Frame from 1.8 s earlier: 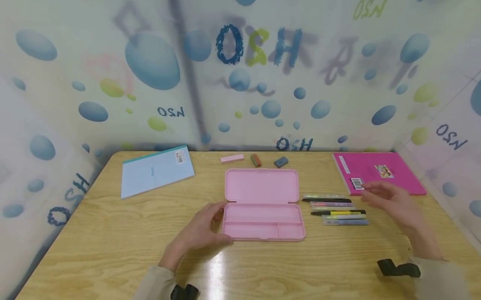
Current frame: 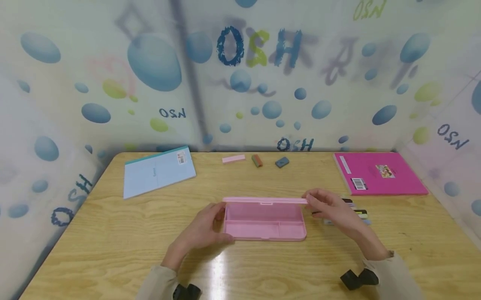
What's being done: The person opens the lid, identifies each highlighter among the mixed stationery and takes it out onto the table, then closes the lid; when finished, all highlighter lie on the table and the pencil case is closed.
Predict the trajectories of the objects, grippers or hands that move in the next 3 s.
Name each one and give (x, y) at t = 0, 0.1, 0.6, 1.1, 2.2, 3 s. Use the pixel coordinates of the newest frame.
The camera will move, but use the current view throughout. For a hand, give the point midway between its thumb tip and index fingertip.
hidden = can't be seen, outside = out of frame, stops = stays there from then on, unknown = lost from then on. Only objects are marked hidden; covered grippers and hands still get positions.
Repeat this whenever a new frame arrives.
right hand: (301, 197) (301, 201) (293, 208) (292, 211) stops

